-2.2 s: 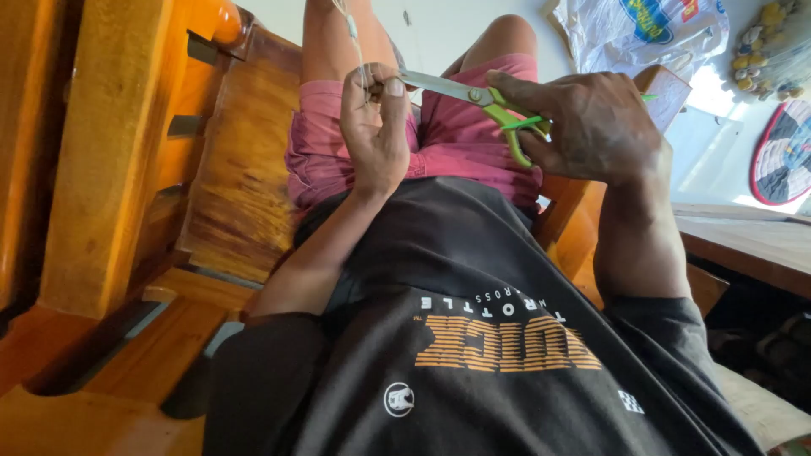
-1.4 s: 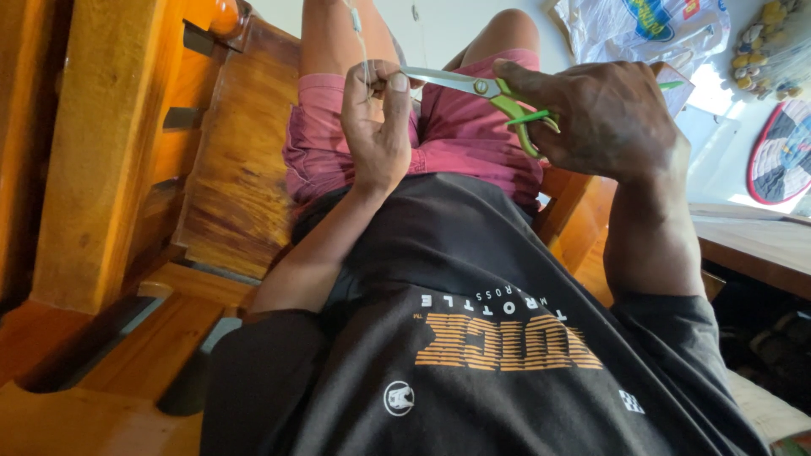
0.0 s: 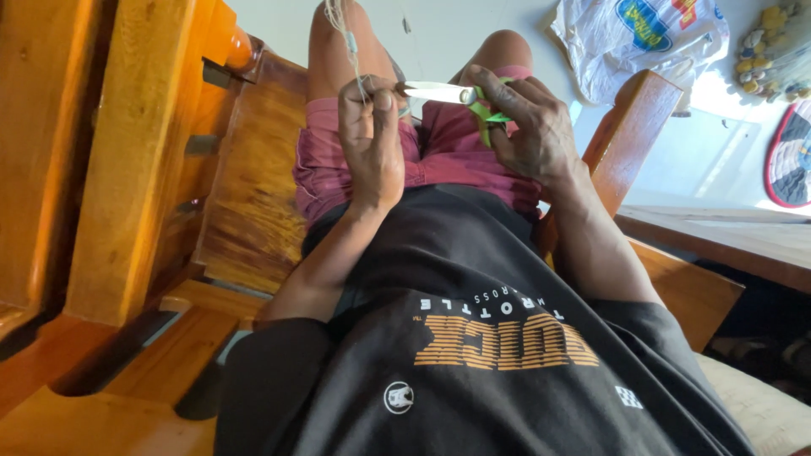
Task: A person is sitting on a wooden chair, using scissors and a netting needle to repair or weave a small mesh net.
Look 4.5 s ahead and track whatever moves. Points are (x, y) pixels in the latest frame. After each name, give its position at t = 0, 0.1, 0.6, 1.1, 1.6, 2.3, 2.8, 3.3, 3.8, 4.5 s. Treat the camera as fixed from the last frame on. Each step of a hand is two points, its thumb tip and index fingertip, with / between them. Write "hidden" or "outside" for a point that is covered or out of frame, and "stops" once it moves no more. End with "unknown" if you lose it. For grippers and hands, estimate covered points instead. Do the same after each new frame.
mesh net with weighted cord: (362, 86) (367, 86) (374, 88) (378, 92) (377, 94) (358, 85) (344, 71) (399, 101) (410, 105) (409, 104)
left hand: (384, 99)/(388, 88) (389, 99)/(392, 88) (396, 104)/(400, 91) (401, 111)/(406, 97) (401, 110)/(404, 97) (387, 95)/(374, 61) (361, 91)/(368, 76) (380, 93)/(385, 85) (391, 101)/(396, 93) (391, 104)/(397, 102)

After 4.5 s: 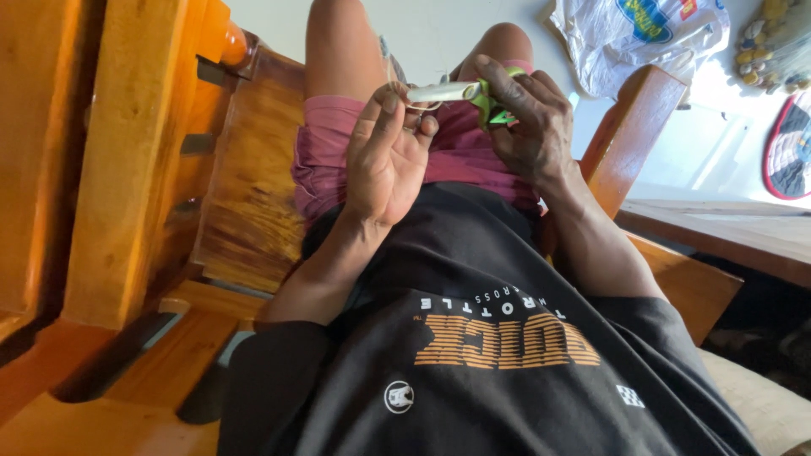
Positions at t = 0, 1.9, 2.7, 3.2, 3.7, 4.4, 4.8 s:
green-handled scissors: (473, 90) (92, 84) stops
green plastic netting needle: (502, 119) hidden hidden (688, 87) (686, 112) (692, 125) (514, 76)
mesh net with weighted cord: (413, 104) (309, 33) (356, 54) (341, 58) (334, 70) (336, 78) (344, 83)
left hand: (394, 104)/(400, 102) (267, 38)/(283, 37) (410, 78)/(373, 59) (385, 71)/(347, 28) (385, 84)/(343, 89) (389, 91)/(350, 93) (403, 106)/(355, 92)
right hand: (501, 116)/(487, 63) outside unknown

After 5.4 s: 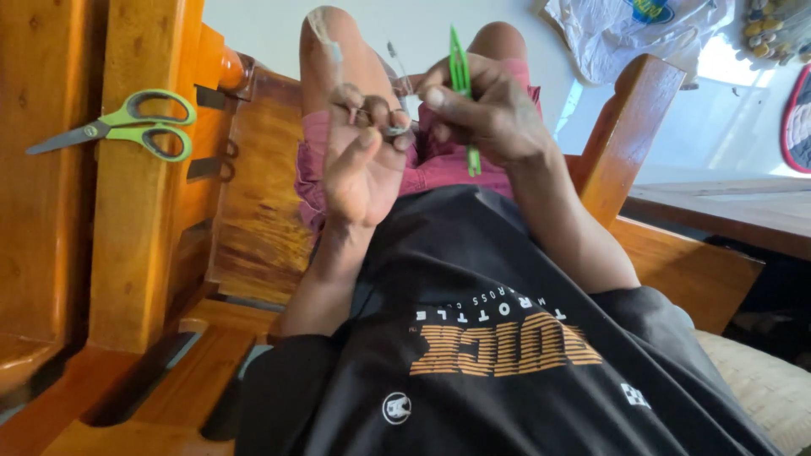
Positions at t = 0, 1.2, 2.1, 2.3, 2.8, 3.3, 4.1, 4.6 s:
green plastic netting needle: (465, 101) (503, 93) (482, 97) (482, 98) (481, 101) (474, 107) (515, 76) (515, 74)
mesh net with weighted cord: (380, 122) (392, 120) (388, 129) (387, 130) (387, 135) (383, 140) (376, 134) (376, 134)
left hand: (374, 133)/(357, 105) (419, 124)/(396, 119) (418, 131)/(385, 134) (418, 133)/(384, 138) stops
right hand: (429, 90)/(420, 87) (455, 95)/(460, 85) (447, 116)/(443, 128) (444, 119)/(443, 128) (444, 122)/(445, 135) (435, 135)/(436, 134) (435, 95)/(443, 88) (434, 97)/(445, 89)

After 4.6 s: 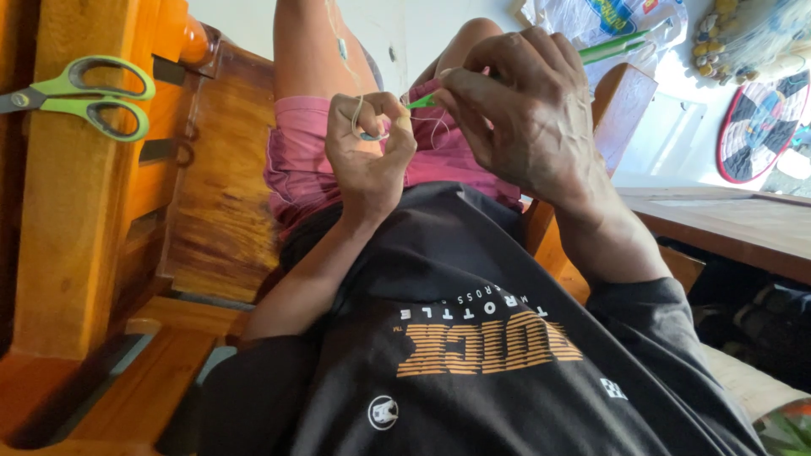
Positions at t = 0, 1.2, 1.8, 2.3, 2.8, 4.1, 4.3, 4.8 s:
green plastic netting needle: (520, 73) (411, 111) (435, 131) (436, 92) (520, 104) (483, 175) (458, 245) (488, 59)
mesh net with weighted cord: (367, 125) (375, 110) (356, 91) (372, 112) (368, 95) (350, 76) (351, 74) (372, 86)
left hand: (409, 128)/(376, 135) (418, 128)/(390, 115) (393, 88)/(360, 97) (417, 114)/(379, 116) (403, 92)/(375, 100) (385, 82)/(359, 64) (401, 79)/(360, 52) (361, 69)/(361, 85)
right hand: (434, 91)/(445, 83) (412, 116)/(402, 99) (446, 136)/(435, 125) (433, 100)/(439, 60) (544, 115)/(523, 108) (470, 179)/(496, 193) (444, 240)/(465, 240) (443, 58)/(443, 38)

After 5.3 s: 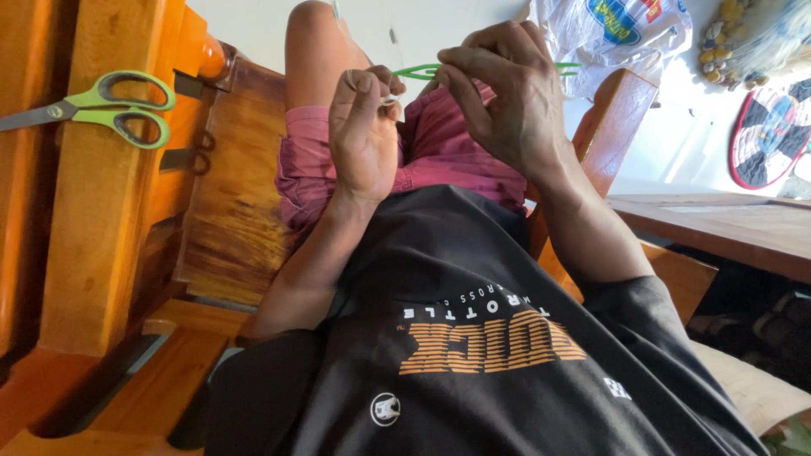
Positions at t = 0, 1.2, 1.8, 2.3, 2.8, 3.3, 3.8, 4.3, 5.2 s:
green plastic netting needle: (482, 70) (491, 216) (443, 281) (445, 214) (481, 72) (426, 72) (687, 32) (455, 235) (456, 39)
mesh net with weighted cord: (374, 91) (363, 82) (366, 77) (379, 87) (371, 87) (383, 90) (376, 79) (348, 69) (378, 77)
left hand: (371, 85)/(374, 93) (384, 85)/(385, 92) (406, 66)/(384, 90) (380, 73)/(382, 81) (367, 67)/(377, 90) (360, 67)/(383, 75) (365, 63)/(383, 91) (383, 70)/(369, 91) (363, 69)/(386, 51)
right hand: (443, 67)/(440, 56) (493, 207)/(469, 197) (448, 249)/(415, 253) (466, 218)/(434, 172) (463, 66)/(468, 54) (428, 98)/(433, 41) (603, 71)/(667, 38) (460, 238)/(446, 219) (453, 27)/(464, 18)

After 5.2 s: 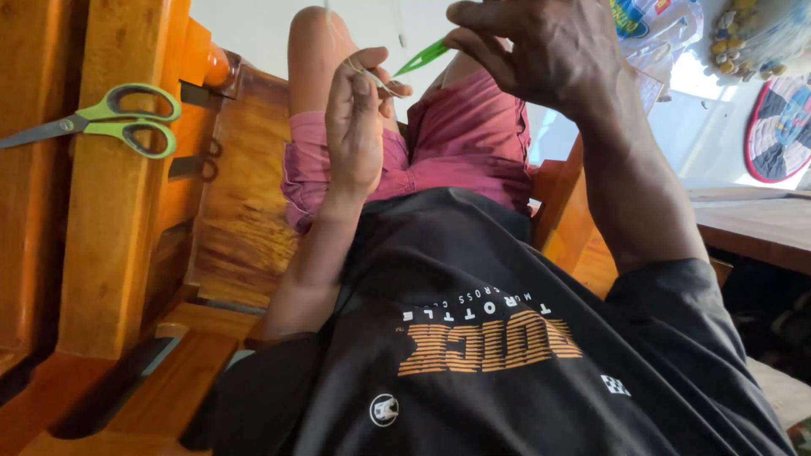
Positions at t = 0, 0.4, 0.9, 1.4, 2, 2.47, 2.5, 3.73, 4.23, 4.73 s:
green plastic netting needle: (454, 41) (459, 39) (437, 75) (563, 99) (458, 148) (472, 67) (473, 66) (493, 126) hidden hidden
mesh net with weighted cord: (376, 81) (382, 82) (390, 87) (372, 60) (359, 67) (359, 82) (360, 81) (379, 80) (394, 97) (394, 99)
left hand: (362, 74)/(384, 55) (373, 88)/(394, 77) (386, 93)/(409, 65) (386, 72)/(382, 56) (388, 75)/(382, 76) (355, 67)/(364, 84) (357, 68)/(366, 85) (399, 86)/(392, 75) (419, 110)/(401, 91) (418, 114)/(402, 93)
right hand: (450, 29)/(461, 19) (457, 27)/(470, 22) (440, 98)/(435, 51) (548, 136)/(533, 150) (452, 152)/(430, 137) (441, 69)/(447, 49) (441, 68)/(448, 49) (472, 152)/(456, 132) unknown

